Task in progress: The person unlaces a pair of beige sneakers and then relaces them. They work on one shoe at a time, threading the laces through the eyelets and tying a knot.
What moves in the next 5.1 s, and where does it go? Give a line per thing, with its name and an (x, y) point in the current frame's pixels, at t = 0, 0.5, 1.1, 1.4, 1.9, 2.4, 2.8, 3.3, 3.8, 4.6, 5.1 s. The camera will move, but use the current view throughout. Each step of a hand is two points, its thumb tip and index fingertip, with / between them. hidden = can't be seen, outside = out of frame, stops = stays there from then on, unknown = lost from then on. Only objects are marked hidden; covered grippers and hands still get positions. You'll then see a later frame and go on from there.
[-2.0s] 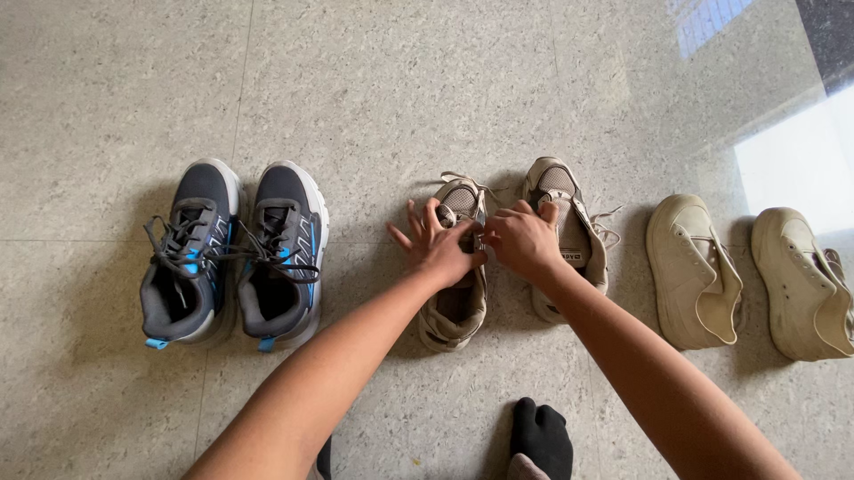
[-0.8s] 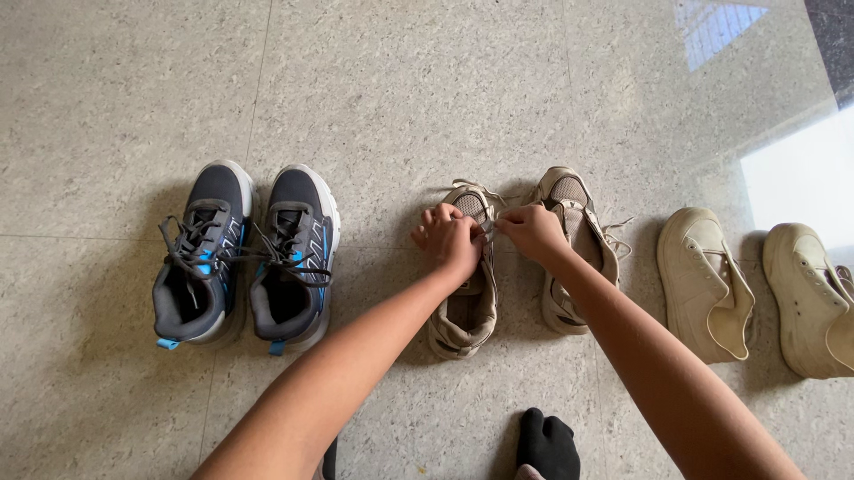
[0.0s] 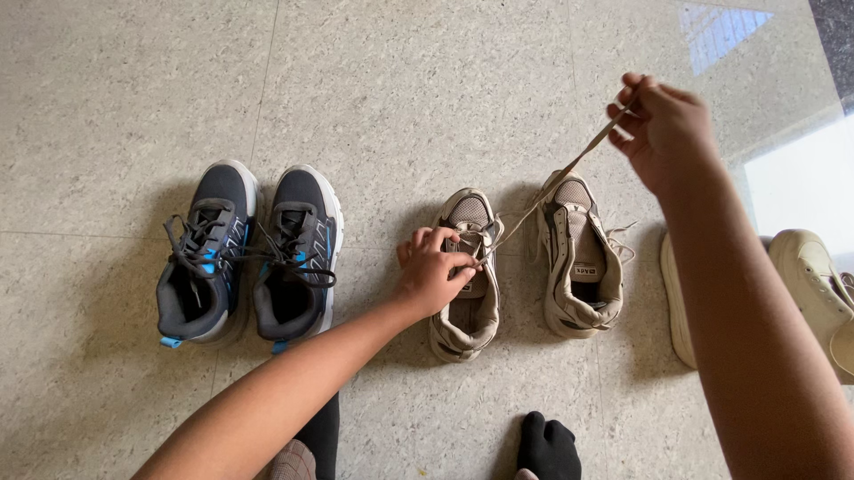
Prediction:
beige shoelace: (518, 224) (519, 228) (470, 230) (467, 232) (466, 230) (464, 231) (464, 230) (467, 231) (467, 228) (453, 238) (426, 224)
left hand: (474, 275)/(471, 269) (448, 242)/(448, 239) (461, 266)/(442, 249) (447, 255)/(443, 243) (441, 249)/(443, 238) (443, 250)/(444, 239) (447, 253)/(443, 238) (454, 243)/(447, 245) (434, 234)/(435, 235) (389, 201)/(397, 205) (292, 138)/(291, 133)
right hand: (647, 81)/(624, 86) (570, 134)/(554, 141) (472, 227)/(477, 233) (464, 248)/(471, 244) (464, 235)/(473, 238) (461, 234)/(468, 238) (461, 236)/(469, 239) (462, 236)/(467, 244) (457, 234)/(465, 239) (489, 267)/(504, 253) (489, 268)/(500, 263)

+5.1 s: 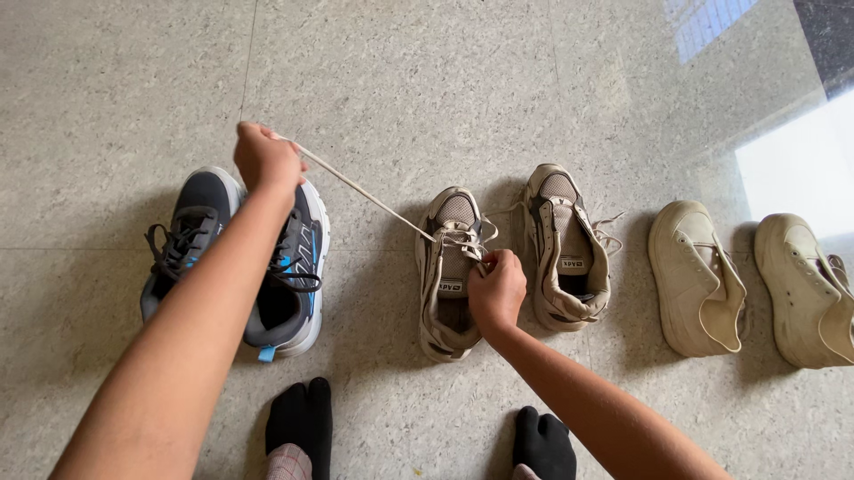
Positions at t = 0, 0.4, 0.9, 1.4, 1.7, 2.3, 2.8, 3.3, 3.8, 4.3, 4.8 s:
beige shoelace: (414, 227) (447, 232) (433, 233) (438, 234) (436, 234) (435, 235) (469, 234) (485, 231) (488, 201) (454, 230) (440, 233)
left hand: (273, 145)/(272, 139) (439, 246)/(433, 239) (343, 195)/(351, 188) (428, 236)/(427, 229) (422, 235)/(414, 238) (406, 236)/(403, 227) (441, 236)/(434, 208) (471, 200)/(461, 139) (430, 188)/(431, 196) (448, 209)/(442, 204) (434, 262)/(429, 267)
right hand: (479, 269)/(490, 263) (475, 280)/(495, 279) (482, 278)/(498, 285) (474, 268)/(492, 269) (478, 262)/(490, 268) (490, 239)/(495, 251) (543, 148)/(527, 161) (507, 161)/(498, 165) (554, 158)/(549, 165) (461, 224)/(461, 218) (455, 246)/(459, 239)

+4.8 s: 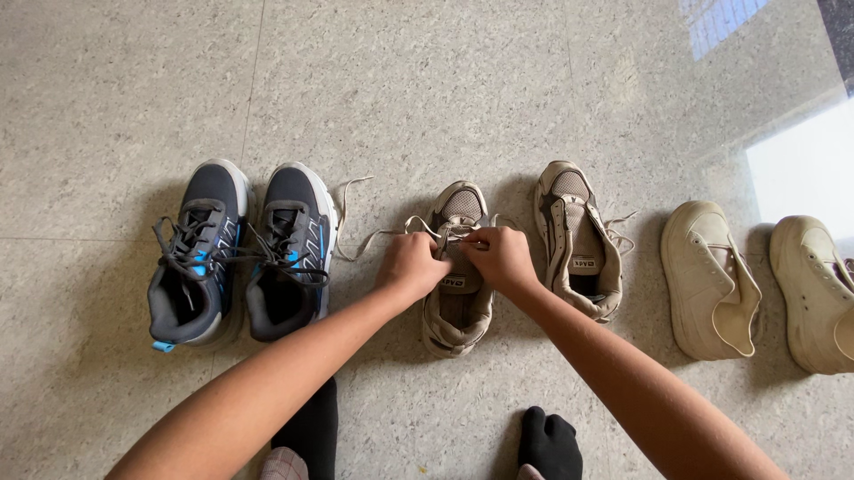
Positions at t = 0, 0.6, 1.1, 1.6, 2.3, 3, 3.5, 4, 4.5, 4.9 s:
beige shoelace: (448, 233) (448, 234) (447, 233) (448, 231) (448, 238) (417, 230) (444, 236) (416, 232) (414, 234) (435, 234)
left hand: (441, 263)/(436, 267) (438, 254)/(436, 244) (431, 254)/(435, 247) (436, 247)/(435, 241) (416, 236)/(416, 238) (277, 171)/(277, 170) (438, 246)/(431, 242) (340, 207)/(348, 206) (342, 213)/(353, 207) (429, 241)/(423, 239)
right hand: (463, 247)/(467, 239) (455, 250)/(457, 245) (451, 248)/(454, 244) (452, 253)/(447, 250) (490, 272)/(505, 243) (490, 268)/(503, 270) (484, 264)/(497, 269) stops

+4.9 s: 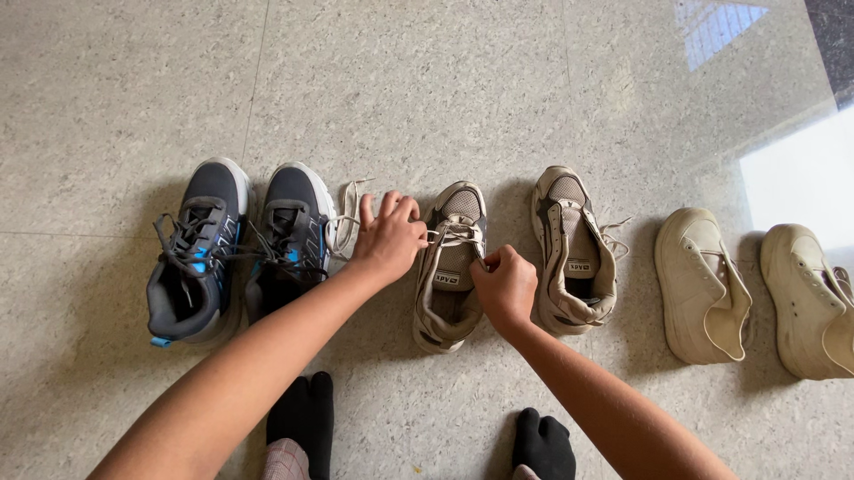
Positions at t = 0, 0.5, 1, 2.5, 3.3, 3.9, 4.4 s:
beige shoelace: (430, 235) (427, 234) (429, 230) (432, 227) (425, 218) stops
left hand: (424, 241)/(418, 239) (421, 239)/(413, 252) (437, 202)/(439, 200) (456, 192)/(460, 180) (461, 244)/(457, 245) (462, 247)/(460, 249) (467, 244)/(465, 247)
right hand: (478, 263)/(489, 268) (478, 265)/(490, 271) (453, 230)/(460, 204) (444, 219)/(444, 224) (476, 259)/(489, 248) (482, 262)/(484, 254) (477, 266)/(485, 249)

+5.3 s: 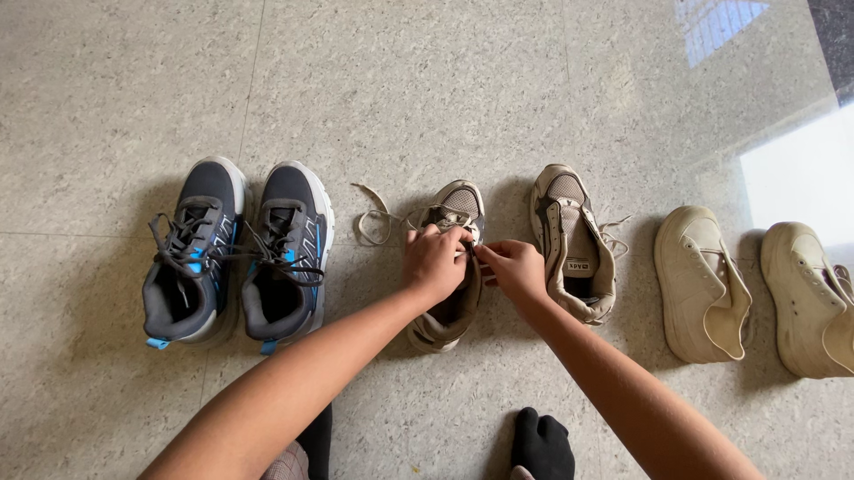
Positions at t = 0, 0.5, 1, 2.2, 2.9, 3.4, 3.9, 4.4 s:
beige shoelace: (424, 220) (430, 222) (461, 229) (464, 228) (477, 240) (448, 236) (444, 230) (454, 204)
left hand: (463, 253)/(467, 242) (487, 269)/(477, 242) (483, 274)/(473, 242) (486, 277)/(474, 245) (464, 243)/(455, 219) (391, 229)/(388, 234) (445, 187)/(439, 210) (389, 130)/(411, 151)
right hand: (481, 249)/(481, 254) (490, 245)/(488, 250) (570, 206)/(565, 207) (551, 210)/(554, 209) (592, 185)/(600, 180) (549, 205)/(539, 173) (446, 221)/(451, 218) (501, 240)/(504, 240)

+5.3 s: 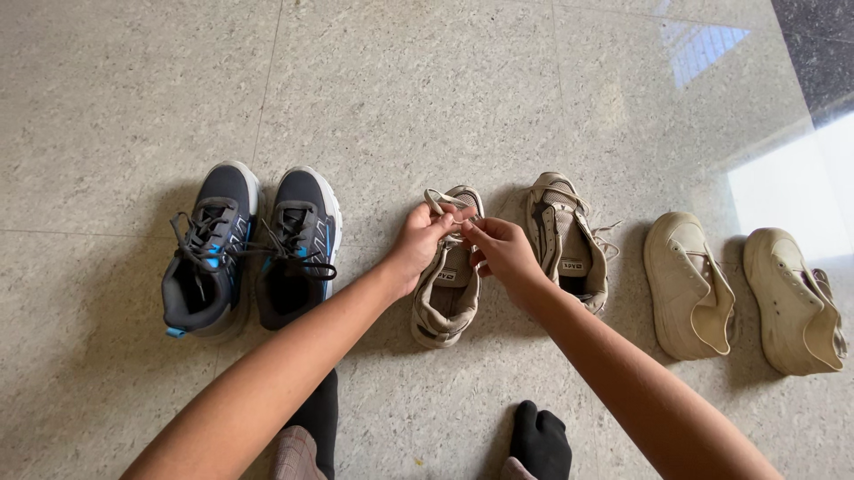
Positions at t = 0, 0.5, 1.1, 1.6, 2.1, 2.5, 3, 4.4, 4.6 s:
beige shoelace: (451, 217) (454, 222) (462, 231) (460, 227) (458, 227) (458, 224) (457, 229) (458, 229) (465, 234)
left hand: (447, 214)/(453, 217) (479, 250)/(477, 237) (467, 258)/(466, 256) (472, 260)/(471, 255) (474, 260)/(472, 260) (472, 256)/(472, 256) (470, 257)/(469, 254) (484, 280)/(478, 252) (485, 287)/(477, 253)
right hand: (466, 225)/(459, 236) (485, 238)/(480, 245) (476, 266)/(484, 260) (490, 264)/(485, 262) (488, 265)/(482, 263) (480, 264)/(486, 255) (483, 262)/(483, 256) (494, 250)/(488, 252) (512, 245)/(508, 248)

